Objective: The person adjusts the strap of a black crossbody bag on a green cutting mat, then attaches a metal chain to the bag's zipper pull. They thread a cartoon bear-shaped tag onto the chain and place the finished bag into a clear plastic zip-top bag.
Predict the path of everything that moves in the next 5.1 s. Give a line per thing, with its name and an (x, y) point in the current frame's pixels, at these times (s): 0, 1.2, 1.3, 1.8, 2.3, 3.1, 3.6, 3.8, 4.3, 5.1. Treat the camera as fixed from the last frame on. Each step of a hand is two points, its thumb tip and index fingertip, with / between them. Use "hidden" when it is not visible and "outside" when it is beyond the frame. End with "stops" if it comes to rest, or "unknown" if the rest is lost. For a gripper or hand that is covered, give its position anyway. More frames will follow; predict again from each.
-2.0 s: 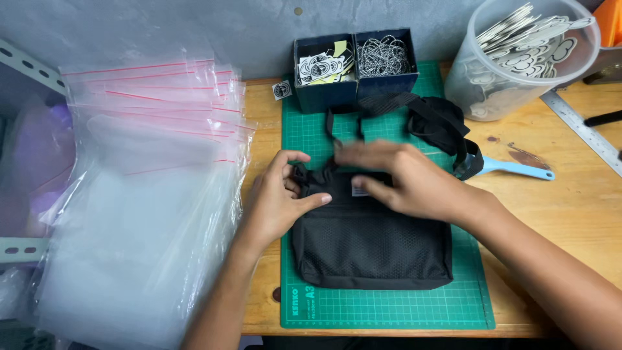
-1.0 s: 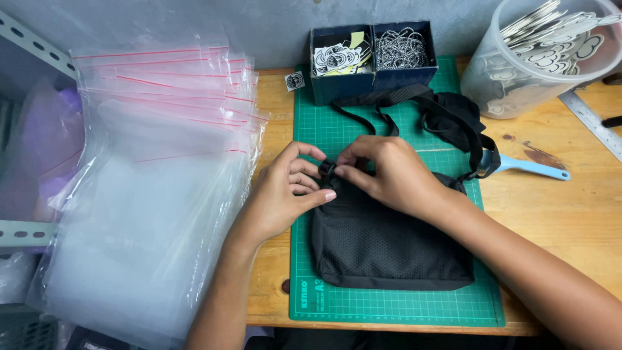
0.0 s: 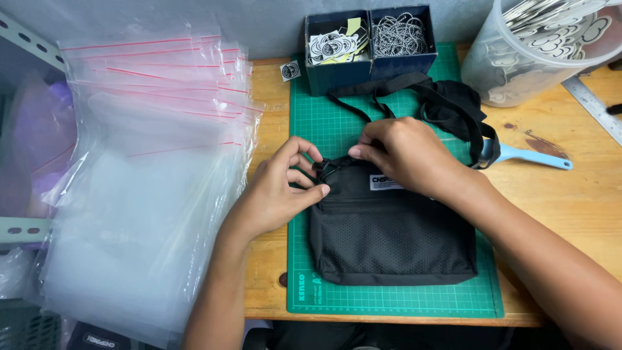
black crossbody bag with strap: (392, 227) (370, 242) (374, 250) (366, 251) (367, 251) (392, 210) (405, 210) (402, 215) (403, 217) (384, 218)
left hand: (326, 193)/(318, 161) (337, 175)/(325, 174) (322, 167)/(314, 167) (280, 145)/(273, 120) (266, 132)/(269, 121) (245, 130)/(256, 144) (235, 128)/(256, 114) (239, 128)/(265, 99) (251, 131)/(257, 87) (187, 117)/(206, 154)
right hand: (354, 152)/(366, 152) (399, 202)/(393, 185) (401, 208)/(393, 196) (437, 159)/(463, 147) (428, 145)/(426, 131) (542, 47)/(546, 99) (490, 85)/(486, 111) (487, 87)/(481, 112) (475, 95)/(469, 120) (469, 104)/(484, 132)

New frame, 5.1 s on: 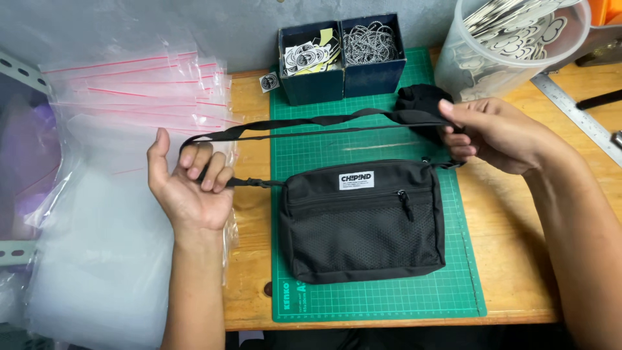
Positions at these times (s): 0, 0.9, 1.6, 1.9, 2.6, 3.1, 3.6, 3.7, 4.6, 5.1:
black crossbody bag with strap: (363, 222) (349, 217) (344, 226) (352, 216) (346, 215) (347, 215) (334, 223) (337, 217) (337, 219) (339, 213)
left hand: (163, 132)/(183, 167) (167, 144)/(170, 166) (163, 146)/(168, 167) (166, 144)/(171, 164) (157, 139)/(166, 163) (157, 138)/(166, 163) (130, 143)/(146, 170) (141, 140)/(152, 166) (143, 144)/(152, 154) (145, 143)/(155, 160)
right hand: (440, 106)/(457, 133) (439, 120)/(435, 122) (419, 127)/(425, 129) (414, 119)/(426, 111) (413, 110)/(416, 114) (393, 139)/(411, 118) (411, 166)/(396, 131) (420, 157)/(402, 116) (433, 120)/(445, 130) (440, 107)/(459, 126)

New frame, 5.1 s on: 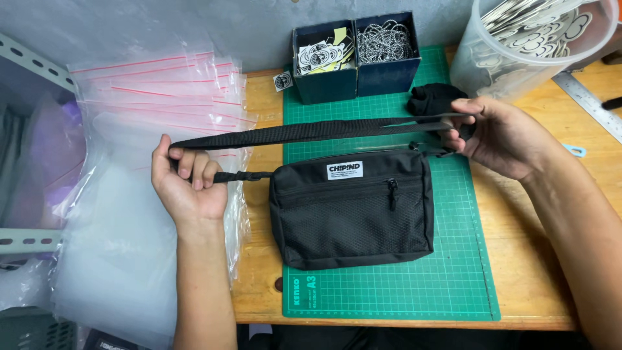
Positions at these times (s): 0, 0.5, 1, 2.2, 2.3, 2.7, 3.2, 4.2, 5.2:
black crossbody bag with strap: (352, 210) (364, 207) (357, 215) (347, 217) (348, 215) (358, 223) (352, 229) (354, 223) (380, 214)
left hand: (166, 139)/(175, 155) (181, 128)/(204, 114) (163, 129)/(175, 143) (160, 132)/(171, 147) (155, 132)/(169, 144) (165, 129)/(184, 135) (165, 132)/(184, 132) (171, 137)/(175, 151) (238, 128)/(227, 113)
right hand: (457, 105)/(476, 124) (452, 106)/(455, 110) (443, 133)/(423, 139) (448, 126)/(429, 88) (456, 124)/(437, 79) (427, 144)/(457, 164) (434, 151)/(421, 172) (446, 146)/(458, 165) (434, 146)/(435, 138)

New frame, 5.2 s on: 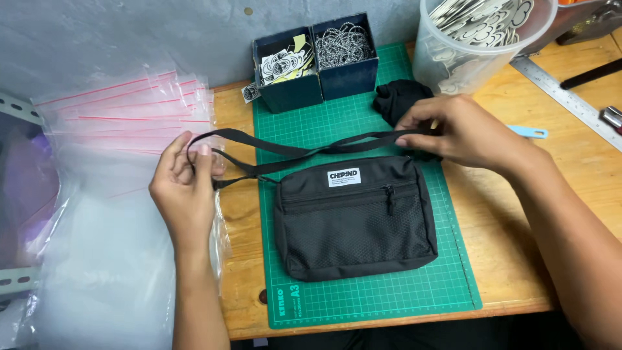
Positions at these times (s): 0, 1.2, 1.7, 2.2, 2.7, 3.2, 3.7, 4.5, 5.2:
black crossbody bag with strap: (354, 218) (342, 228) (339, 234) (342, 233) (343, 233) (342, 234) (344, 232) (334, 230) (331, 231)
left hand: (202, 148)/(190, 134) (282, 195)/(276, 189) (280, 207)/(276, 198) (294, 187)/(303, 170) (294, 183)/(300, 156) (294, 184)/(307, 164) (302, 182)/(302, 176) (283, 181)/(275, 180) (286, 182)/(280, 162)
right hand: (400, 145)/(400, 137) (327, 180)/(325, 177) (324, 171)/(324, 165) (314, 156)/(317, 146) (314, 161)/(314, 155) (318, 153)/(304, 146) (321, 148)/(293, 157) (333, 142)/(340, 143) (320, 168)/(322, 151)

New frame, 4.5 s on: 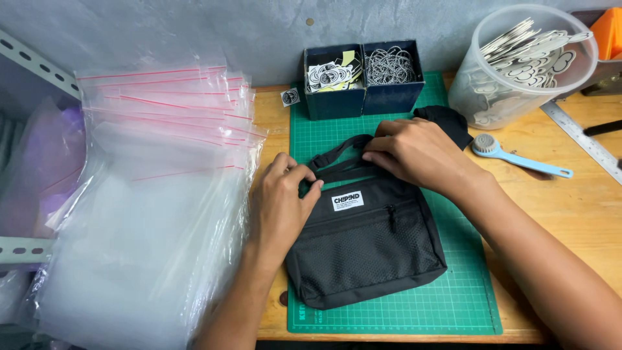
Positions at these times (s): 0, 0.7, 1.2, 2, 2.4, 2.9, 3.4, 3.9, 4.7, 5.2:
left hand: (317, 184)/(310, 183) (323, 185)/(318, 166) (290, 172)/(284, 168) (343, 180)/(355, 169) (327, 176)/(316, 175) (310, 181)/(305, 177) (310, 178)/(302, 176) (313, 178)/(308, 155) (338, 190)/(331, 186) (339, 180)/(342, 180)
right hand: (371, 154)/(376, 156) (355, 177)/(359, 161) (365, 169)/(370, 163) (369, 164)/(372, 159) (374, 168)/(377, 155) (371, 160)/(376, 153) (367, 163)/(372, 158) (358, 156)/(350, 144) (385, 166)/(382, 162) (373, 166)/(369, 160)

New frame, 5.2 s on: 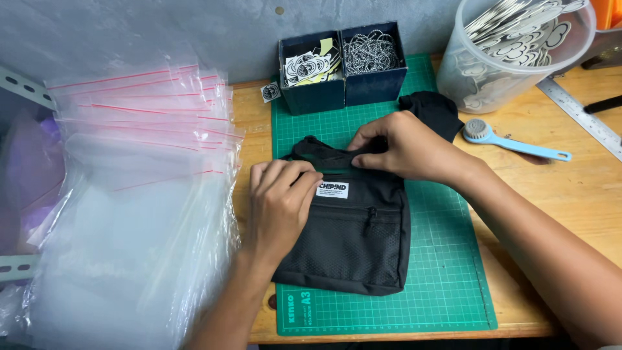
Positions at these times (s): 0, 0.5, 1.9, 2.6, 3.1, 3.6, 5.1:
black crossbody bag with strap: (339, 231) (352, 241) (354, 224) (349, 213) (350, 227) (345, 222) (337, 217)
left hand: (319, 179)/(322, 179) (336, 186)/(336, 184) (324, 179)/(320, 174) (307, 164)/(303, 161) (315, 168)/(310, 169) (307, 164)/(302, 168) (387, 190)/(398, 167)
right hand: (355, 162)/(352, 155) (359, 186)/(355, 184) (345, 177)/(349, 179) (367, 163)/(361, 148) (375, 164)/(358, 142) (384, 167)/(365, 153) (405, 165)/(391, 135)

